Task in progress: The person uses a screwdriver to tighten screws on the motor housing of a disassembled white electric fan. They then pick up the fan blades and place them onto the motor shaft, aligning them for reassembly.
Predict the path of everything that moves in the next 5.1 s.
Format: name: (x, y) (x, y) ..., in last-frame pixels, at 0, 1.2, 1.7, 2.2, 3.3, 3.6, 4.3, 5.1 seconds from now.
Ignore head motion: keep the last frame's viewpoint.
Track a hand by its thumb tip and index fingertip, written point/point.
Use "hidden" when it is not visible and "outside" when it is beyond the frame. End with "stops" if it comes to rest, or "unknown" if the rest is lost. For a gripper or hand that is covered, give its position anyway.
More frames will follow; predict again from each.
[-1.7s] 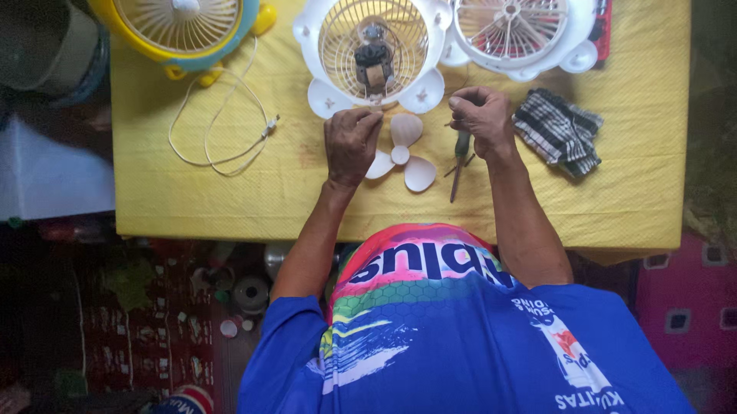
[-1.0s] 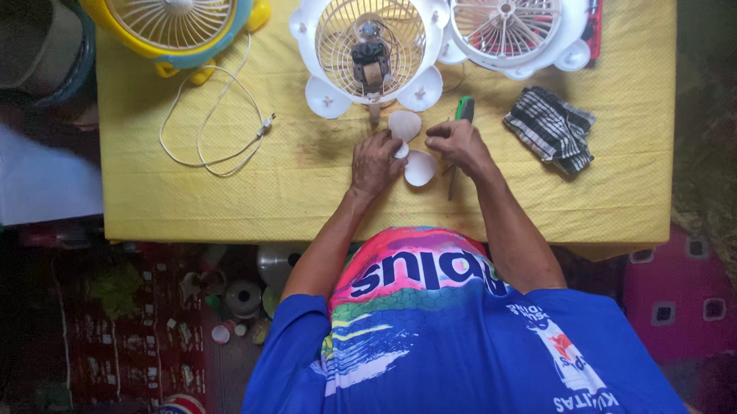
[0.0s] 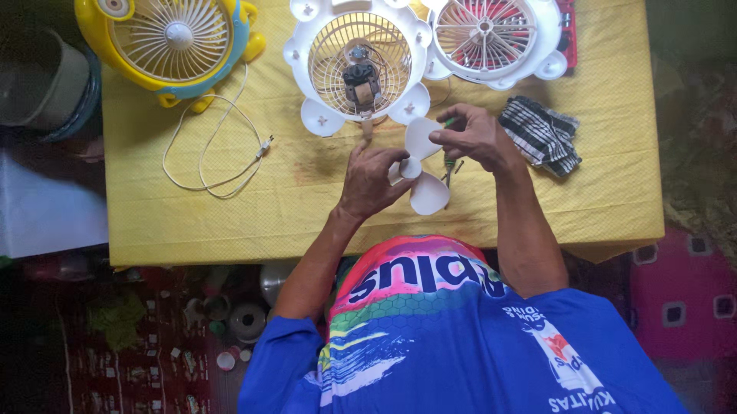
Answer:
white three-blade fan propeller: (410, 168) (411, 92) (414, 104) (402, 96) (369, 28) (363, 35) (365, 39) (372, 29)
left hand: (413, 183)/(406, 156) (380, 117)/(361, 92) (378, 116)/(365, 91) (367, 97)/(377, 79) (346, 33)/(336, 18) (356, 35)/(342, 18) (360, 46)/(345, 17) outside
right hand: (434, 135)/(439, 123) (445, 94)/(452, 75) (429, 106)/(434, 91) (420, 93)/(419, 87) (398, 26)/(391, 18) (390, 33)/(384, 26) (375, 41)/(379, 35) (392, 26)/(389, 33)

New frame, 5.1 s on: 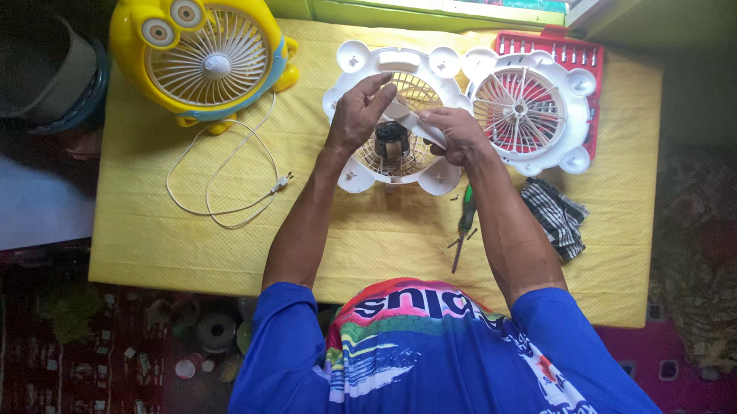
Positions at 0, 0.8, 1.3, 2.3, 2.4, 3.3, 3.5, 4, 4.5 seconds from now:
white three-blade fan propeller: (408, 118) (397, 119) (398, 121) (394, 126) (393, 125) (393, 123) stops
left hand: (392, 89)/(389, 75) (392, 120)/(383, 87) (395, 125)/(383, 82) (389, 122)/(370, 80) (388, 122)/(370, 80) (390, 120)/(372, 80) (391, 119)/(371, 81) (391, 119)/(378, 79) (390, 113)/(381, 81)
right hand: (424, 113)/(419, 115) (409, 123)/(408, 112) (405, 129)/(402, 116) (399, 129)/(399, 128) (398, 131)/(399, 130) (401, 129)/(401, 126) (401, 130)/(401, 126) (401, 126)/(402, 122) (404, 123)/(404, 119)

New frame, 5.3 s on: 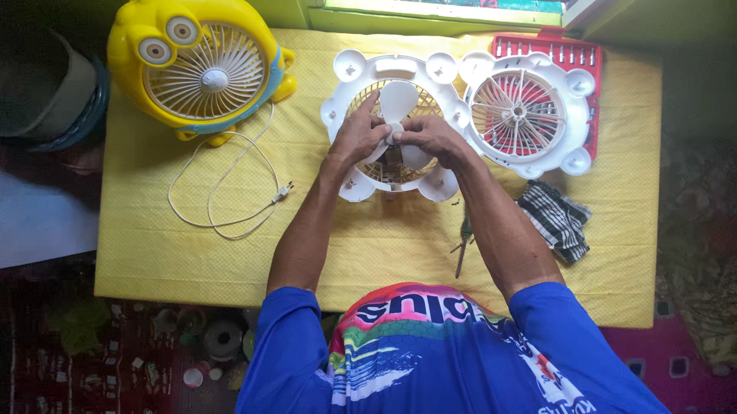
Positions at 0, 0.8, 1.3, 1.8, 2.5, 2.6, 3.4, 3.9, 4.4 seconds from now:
left hand: (389, 127)/(373, 87) (388, 130)/(387, 91) (389, 131)/(386, 91) (389, 127)/(388, 89) (391, 130)/(391, 97) (391, 130)/(392, 99) (392, 133)/(385, 99) (393, 131)/(385, 113) (394, 131)/(389, 116)

